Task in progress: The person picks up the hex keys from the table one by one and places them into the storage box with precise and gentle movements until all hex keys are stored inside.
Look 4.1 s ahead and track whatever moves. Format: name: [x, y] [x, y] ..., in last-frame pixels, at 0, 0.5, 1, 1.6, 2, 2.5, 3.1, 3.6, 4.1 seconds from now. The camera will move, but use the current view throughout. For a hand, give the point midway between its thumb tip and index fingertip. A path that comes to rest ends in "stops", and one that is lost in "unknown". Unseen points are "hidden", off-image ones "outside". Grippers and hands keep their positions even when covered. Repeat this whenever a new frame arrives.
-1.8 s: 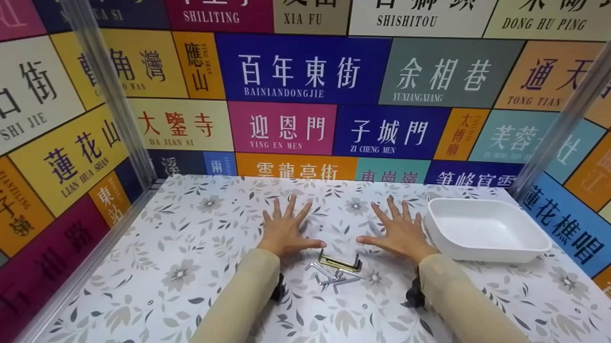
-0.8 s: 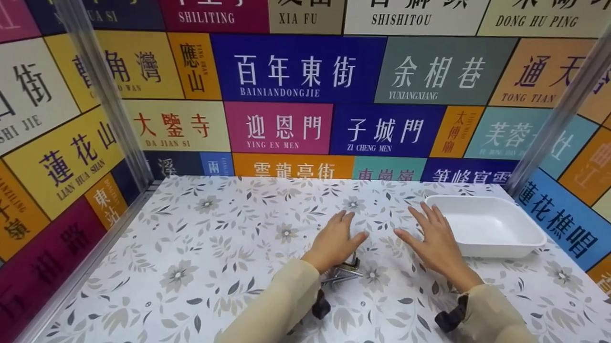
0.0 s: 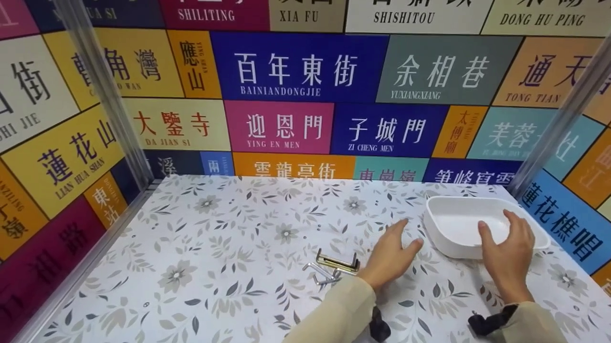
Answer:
white plastic storage box: [485, 227] [485, 227] [486, 227] [486, 227] [484, 227] [478, 226] [469, 226] [463, 226] [448, 225]
left hand: [419, 224] [431, 228] [438, 229] [446, 231] [446, 225] [439, 221] [430, 220] [422, 220] [405, 217]
right hand: [499, 211] [537, 221] [554, 233] [559, 233] [556, 233] [548, 233] [539, 231] [530, 232] [514, 230]

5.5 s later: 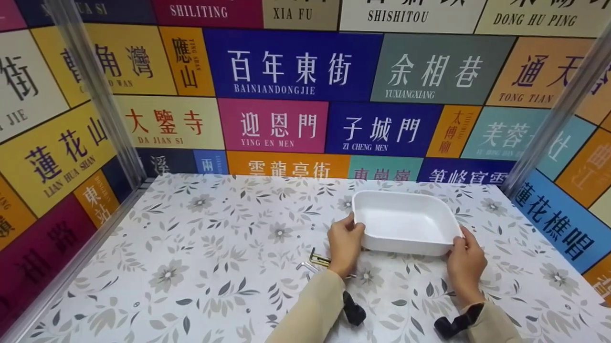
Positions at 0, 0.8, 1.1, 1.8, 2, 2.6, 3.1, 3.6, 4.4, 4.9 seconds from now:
white plastic storage box: [406, 222] [384, 218] [374, 218] [353, 217] [348, 216] [341, 216] stops
left hand: [362, 213] [342, 211] [332, 212] [311, 211] [306, 211] [298, 209] stops
right hand: [468, 226] [445, 221] [433, 220] [410, 218] [405, 218] [397, 217] [393, 218] [390, 217] [393, 216] [384, 213]

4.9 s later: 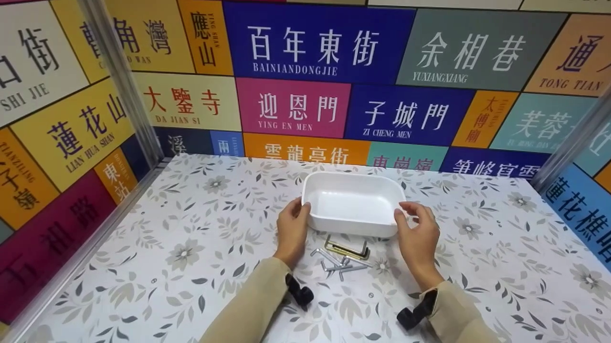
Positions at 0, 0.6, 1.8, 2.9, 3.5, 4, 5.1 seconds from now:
right hand: [405, 203] [369, 215] [349, 238] [354, 240] [355, 242] stops

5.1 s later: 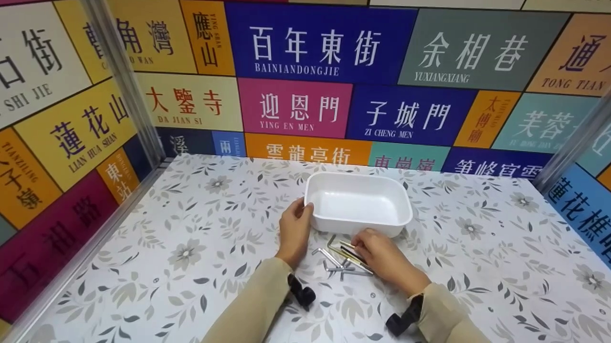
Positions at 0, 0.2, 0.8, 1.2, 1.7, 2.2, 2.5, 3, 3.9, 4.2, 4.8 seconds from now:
gold hex key: [351, 246] [351, 246] [351, 246] [349, 246] [346, 243] [351, 237] [354, 230] [354, 218] [353, 207] [354, 205] [356, 199]
right hand: [361, 243] [360, 243] [358, 244] [356, 243] [355, 241] [358, 234] [361, 228] [361, 216] [359, 204] [360, 202] [364, 196]

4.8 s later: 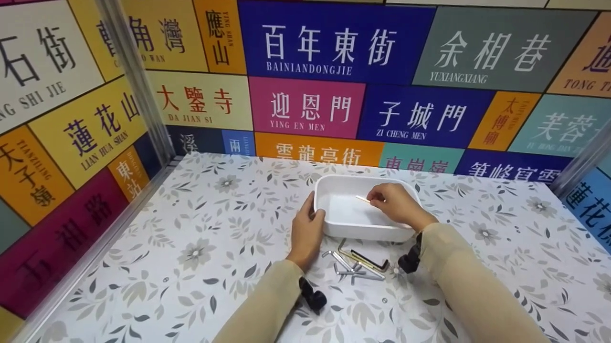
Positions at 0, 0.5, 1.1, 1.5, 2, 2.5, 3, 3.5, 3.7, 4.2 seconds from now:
right hand: [376, 198] [377, 199] [379, 204] [377, 204] [383, 200] [382, 206] [378, 225] [367, 242] [366, 245] [363, 250]

